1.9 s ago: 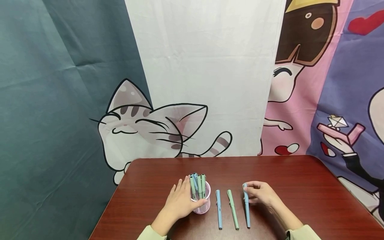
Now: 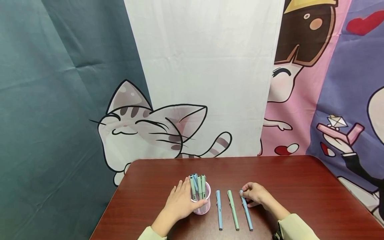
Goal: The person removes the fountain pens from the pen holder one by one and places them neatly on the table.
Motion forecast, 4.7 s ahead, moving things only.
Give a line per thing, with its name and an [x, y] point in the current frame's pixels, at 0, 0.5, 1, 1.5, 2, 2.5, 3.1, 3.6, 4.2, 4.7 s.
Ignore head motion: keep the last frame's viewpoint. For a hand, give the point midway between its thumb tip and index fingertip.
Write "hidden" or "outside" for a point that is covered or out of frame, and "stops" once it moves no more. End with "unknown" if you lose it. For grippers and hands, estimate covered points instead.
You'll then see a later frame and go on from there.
blue fountain pen: [247, 210] [245, 209] [245, 201] stops
green fountain pen: [203, 192] [203, 192] [203, 192] [203, 192] [203, 192] [203, 192] [203, 192] [204, 191] [205, 188] [207, 183]
right hand: [242, 195] [241, 190] [231, 180] [220, 177] [211, 176] [206, 177] [202, 179] [202, 179] [203, 174] [206, 168]

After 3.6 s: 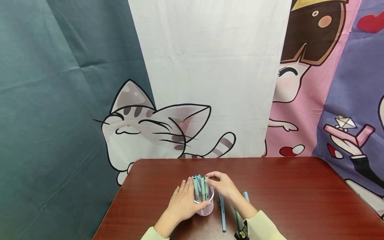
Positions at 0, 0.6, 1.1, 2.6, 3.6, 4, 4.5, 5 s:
green fountain pen: [207, 193] [208, 189] [210, 184] [224, 182] [247, 193] [256, 199] [262, 204] [260, 203]
right hand: [205, 180] [206, 175] [209, 169] [218, 163] [239, 178] [246, 180] [254, 190] [256, 188]

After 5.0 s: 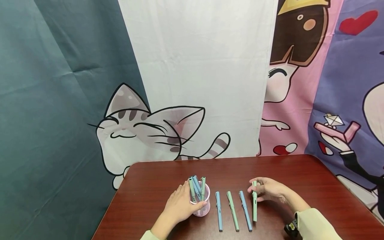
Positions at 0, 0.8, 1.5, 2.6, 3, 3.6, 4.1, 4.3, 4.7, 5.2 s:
green fountain pen: [255, 201] [259, 204] [257, 208] [256, 211] [259, 211] [262, 214] [264, 215] [263, 213] [261, 206] [261, 206]
right hand: [251, 187] [253, 189] [253, 195] [253, 197] [253, 197] [253, 198] [252, 196] [252, 194] [248, 183] [230, 177]

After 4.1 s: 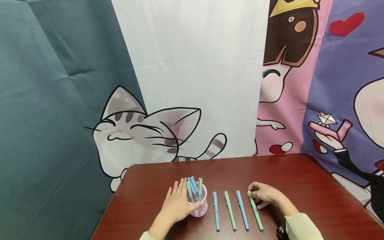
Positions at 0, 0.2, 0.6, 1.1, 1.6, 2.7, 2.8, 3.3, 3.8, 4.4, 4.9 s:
green fountain pen: [255, 211] [254, 208] [249, 202] stops
green fountain pen: [200, 194] [200, 194] [200, 194] [200, 194] [200, 194] [200, 194] [200, 194] [200, 193] [200, 189] [205, 178] [218, 179]
right hand: [249, 195] [249, 193] [244, 182] [226, 177] [213, 176] [200, 179] [199, 180] [198, 181] [200, 176] [208, 163] [220, 163]

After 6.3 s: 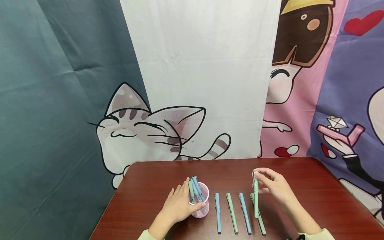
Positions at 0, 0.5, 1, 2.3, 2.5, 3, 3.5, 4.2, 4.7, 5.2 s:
green fountain pen: [256, 195] [264, 199] [272, 203] [276, 213] [276, 214] [274, 214] [273, 213] stops
right hand: [254, 175] [261, 179] [267, 183] [269, 195] [269, 196] [266, 196] stops

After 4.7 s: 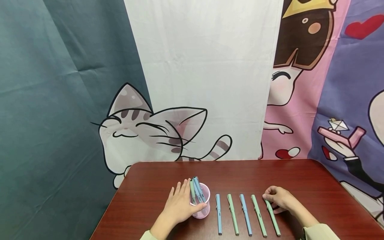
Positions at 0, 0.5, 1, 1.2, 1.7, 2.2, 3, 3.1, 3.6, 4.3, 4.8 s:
right hand: [265, 197] [265, 196] [263, 186] [255, 183] [234, 179] [222, 179] [205, 179] [203, 179] [198, 180] [195, 181] [195, 182]

